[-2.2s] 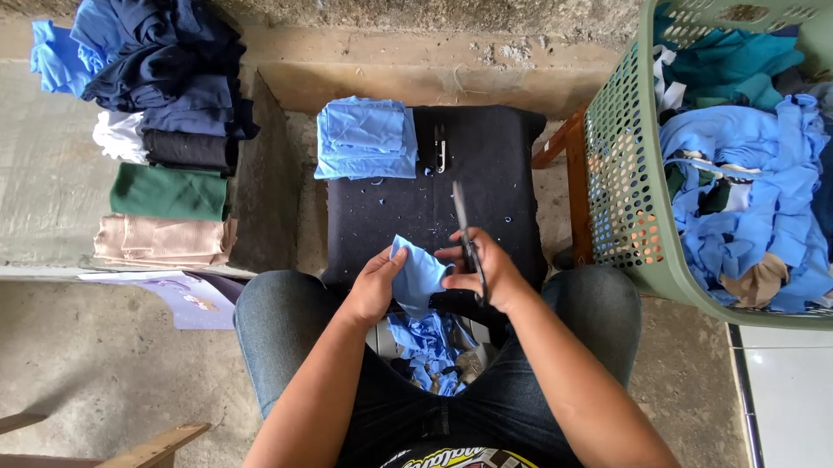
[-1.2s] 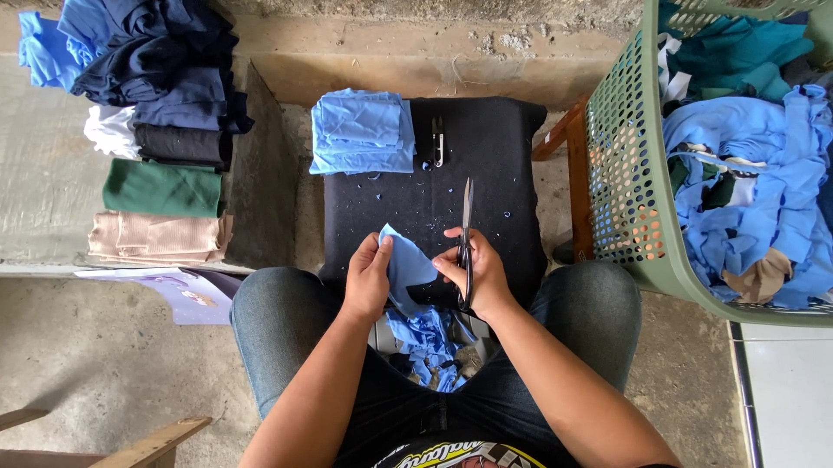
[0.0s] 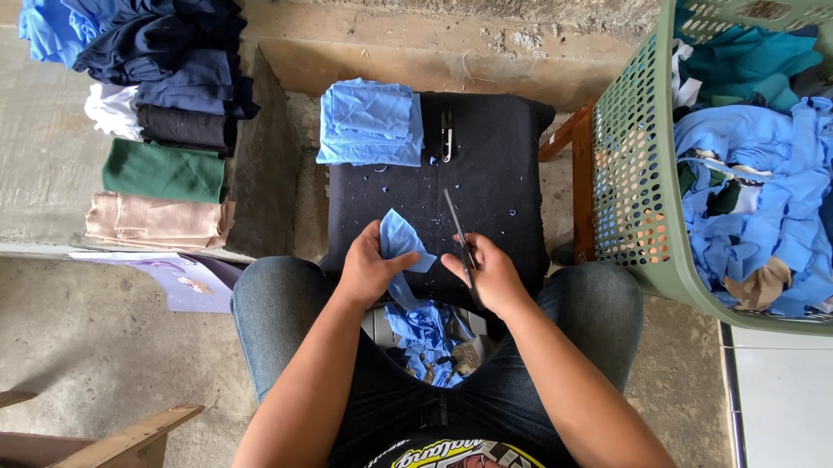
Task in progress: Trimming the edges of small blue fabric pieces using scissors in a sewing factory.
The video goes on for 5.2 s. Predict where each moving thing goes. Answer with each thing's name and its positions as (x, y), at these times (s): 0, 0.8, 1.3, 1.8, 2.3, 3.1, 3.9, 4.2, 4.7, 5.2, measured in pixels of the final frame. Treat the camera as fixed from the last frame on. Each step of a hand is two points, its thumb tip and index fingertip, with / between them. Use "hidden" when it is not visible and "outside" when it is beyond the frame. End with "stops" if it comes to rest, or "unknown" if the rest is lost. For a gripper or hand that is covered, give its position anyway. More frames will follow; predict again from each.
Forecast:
large black-handled scissors: (465, 251) (473, 253) (473, 253) (473, 253) (473, 248) (477, 275) (467, 284) stops
right hand: (448, 259)/(459, 239) (571, 426)/(544, 434) unknown

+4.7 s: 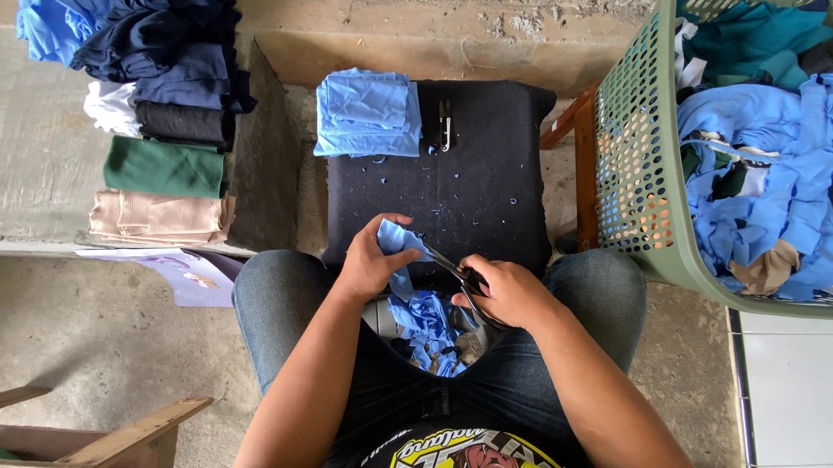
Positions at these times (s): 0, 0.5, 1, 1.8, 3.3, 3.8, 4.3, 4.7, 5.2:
right hand: (454, 301)/(458, 267) (454, 300)/(458, 268) (454, 300)/(459, 269) (454, 320)/(460, 276) (452, 320)/(449, 290) (451, 315)/(453, 290) stops

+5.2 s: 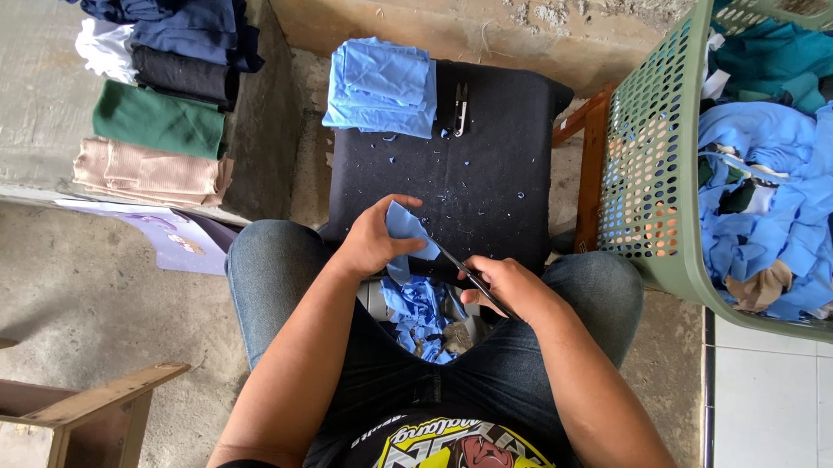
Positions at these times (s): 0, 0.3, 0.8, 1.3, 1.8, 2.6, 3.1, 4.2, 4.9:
left hand: (424, 249)/(419, 204) (424, 248)/(418, 205) (424, 247)/(418, 205) (422, 243)/(416, 204) (420, 243)/(414, 201) (425, 250)/(416, 202) (427, 250)/(417, 201) (426, 253)/(418, 203) (419, 238)/(410, 234)

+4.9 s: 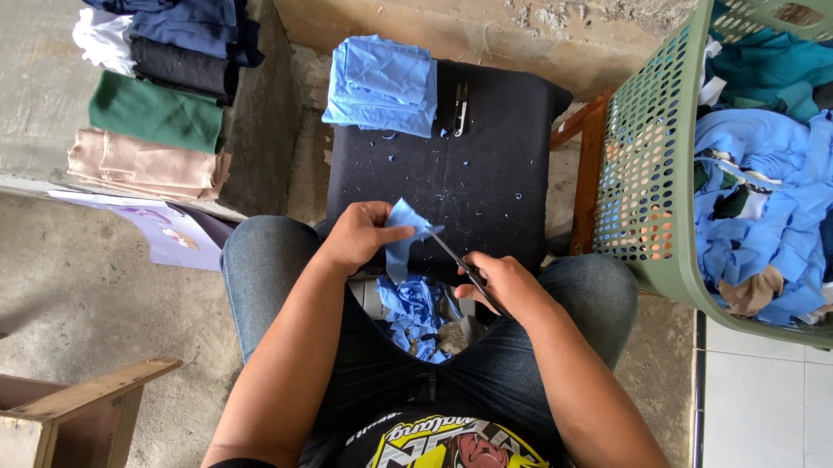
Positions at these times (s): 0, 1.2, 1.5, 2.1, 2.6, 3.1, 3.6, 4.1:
left hand: (417, 236)/(409, 232) (405, 212)/(410, 220) (405, 211)/(409, 220) (403, 211)/(407, 219) (403, 211)/(408, 219) (402, 211)/(407, 218) (410, 211)/(408, 214) (414, 220)/(406, 221)

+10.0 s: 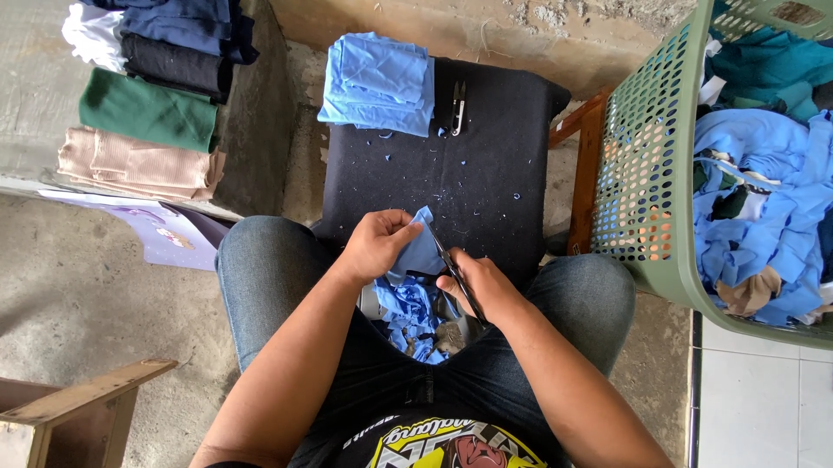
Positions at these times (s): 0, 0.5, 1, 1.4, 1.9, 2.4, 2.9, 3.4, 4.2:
small light blue fabric piece: (418, 251) (417, 250) (415, 250) (418, 253) (418, 254) (416, 243) (439, 249) (444, 251) (421, 236)
large black-handled scissors: (453, 270) (453, 267) (453, 269) (453, 268) (452, 267) (483, 243) (515, 231) (518, 229) (499, 232)
left hand: (417, 224)/(420, 233) (415, 223)/(418, 232) (412, 218)/(417, 224) (420, 223)/(424, 229) (420, 224)/(424, 230) (404, 214)/(413, 218) (419, 222)/(418, 223) (425, 225)/(428, 229) (393, 207)/(400, 219)
right hand: (435, 281)/(443, 272) (434, 281)/(444, 271) (434, 292)/(444, 278) (435, 283)/(445, 273) (433, 280)/(446, 274) (448, 260)/(467, 234) (474, 245)/(497, 222) (475, 238)/(498, 217) (494, 250)/(511, 221)

